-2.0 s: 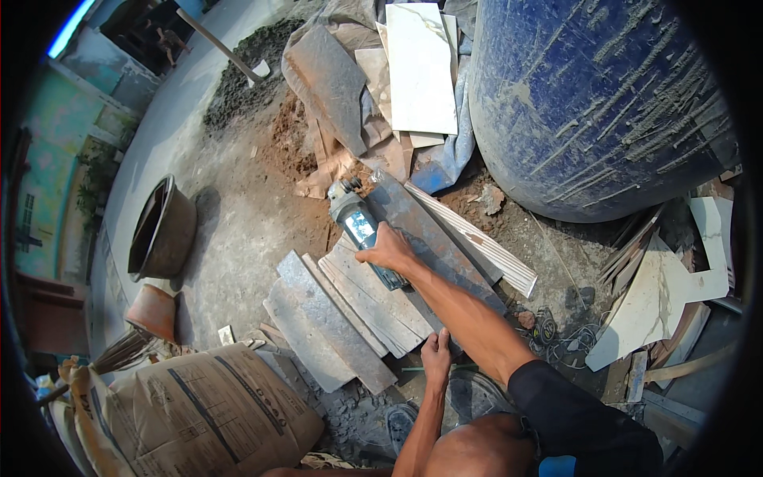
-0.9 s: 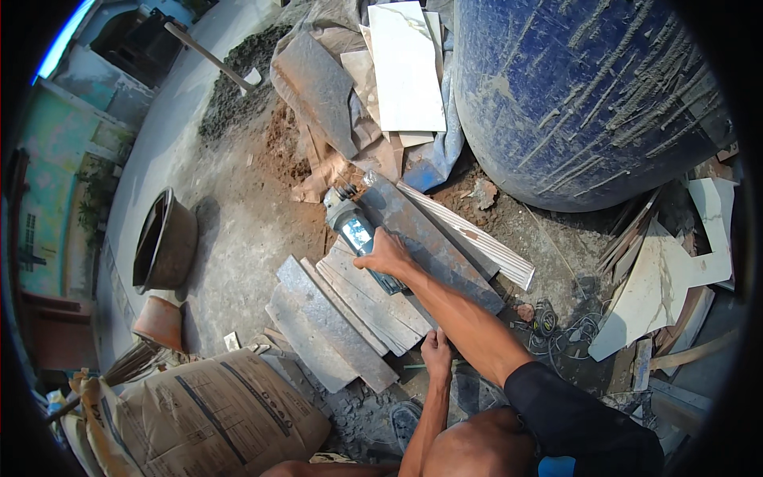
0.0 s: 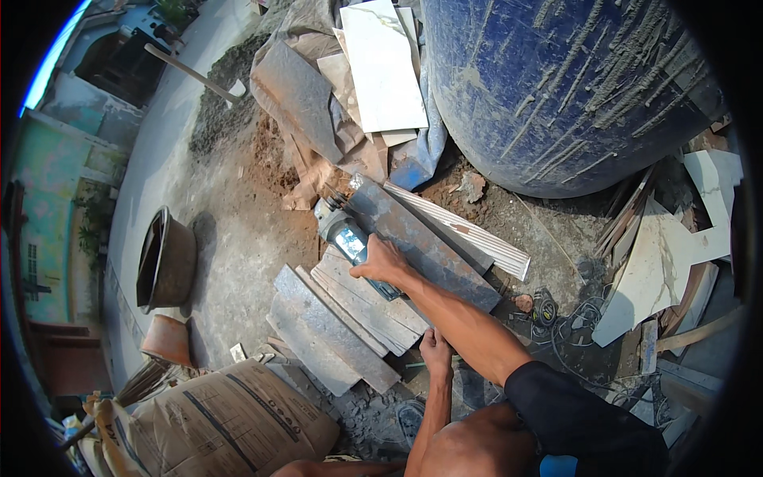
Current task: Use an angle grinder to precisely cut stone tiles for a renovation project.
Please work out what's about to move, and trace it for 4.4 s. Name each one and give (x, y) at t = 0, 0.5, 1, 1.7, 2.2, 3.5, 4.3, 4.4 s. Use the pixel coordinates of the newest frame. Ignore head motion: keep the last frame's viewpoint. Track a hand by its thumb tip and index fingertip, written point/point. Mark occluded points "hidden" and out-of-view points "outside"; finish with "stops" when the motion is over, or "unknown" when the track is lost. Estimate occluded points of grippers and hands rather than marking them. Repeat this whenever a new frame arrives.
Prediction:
blue and grey angle grinder: (352, 244) (352, 245) (355, 245) (358, 249) (361, 250) (369, 257) stops
right hand: (357, 274)/(376, 242) (356, 274)/(376, 242) (358, 274)/(377, 245) (363, 280)/(381, 249) (365, 280)/(381, 254) (375, 285)/(391, 260) stops

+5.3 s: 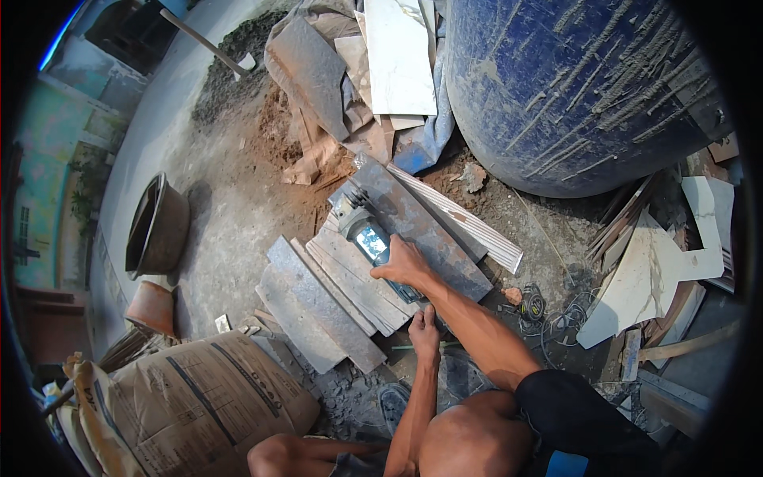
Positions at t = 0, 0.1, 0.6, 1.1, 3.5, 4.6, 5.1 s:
blue and grey angle grinder: (372, 243) (372, 244) (374, 245) (376, 248) (388, 257) (390, 262) (392, 267)
left hand: (428, 305)/(432, 323) (428, 305)/(432, 323) (429, 305)/(433, 322) (429, 305)/(436, 317) (426, 311)/(431, 316) (432, 318)/(437, 323) (432, 323)/(437, 320)
right hand: (377, 274)/(394, 246) (377, 273)/(395, 247) (379, 275)/(397, 247) (381, 277)/(400, 248) (390, 286)/(405, 261) (394, 290)/(412, 265) (398, 295)/(415, 270)

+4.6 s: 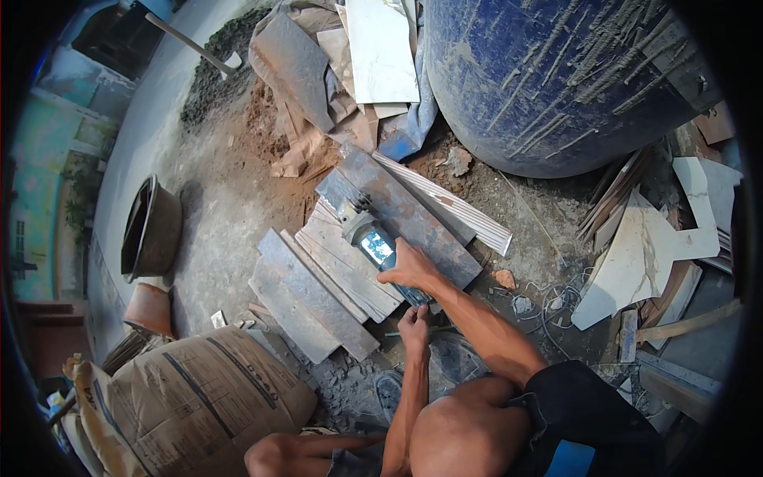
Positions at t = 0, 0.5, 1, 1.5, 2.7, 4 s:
blue and grey angle grinder: (378, 249) (381, 253) (381, 253) (387, 257) (392, 264) (396, 268)
right hand: (383, 277)/(400, 251) (388, 281)/(404, 256) (388, 284)/(405, 256) (392, 286)/(408, 258) (399, 293)/(414, 267) (402, 297)/(417, 271)

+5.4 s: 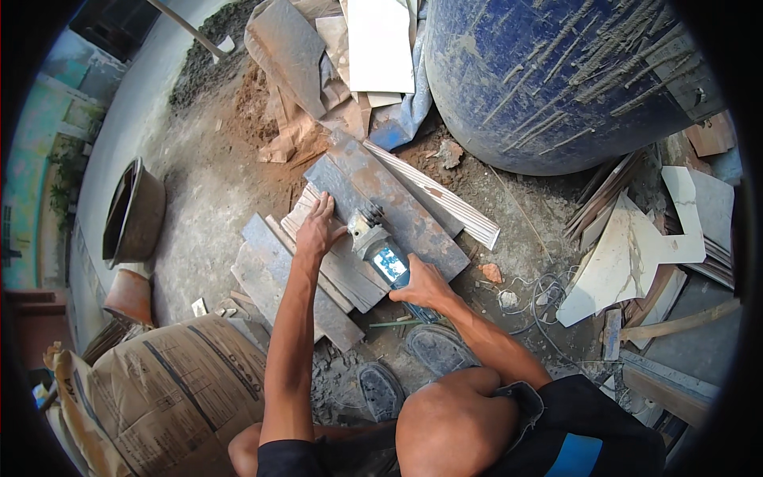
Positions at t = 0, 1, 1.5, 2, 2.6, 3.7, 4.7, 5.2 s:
blue and grey angle grinder: (389, 264) (396, 270) (397, 270) (402, 274) (403, 276) (408, 283) (412, 286) (414, 288)
right hand: (395, 295)/(412, 264) (404, 299)/(420, 269) (405, 300)/(420, 268) (409, 304)/(424, 274) (412, 306)/(427, 270) (416, 311)/(431, 281) (418, 316)/(434, 283) (419, 317)/(436, 286)

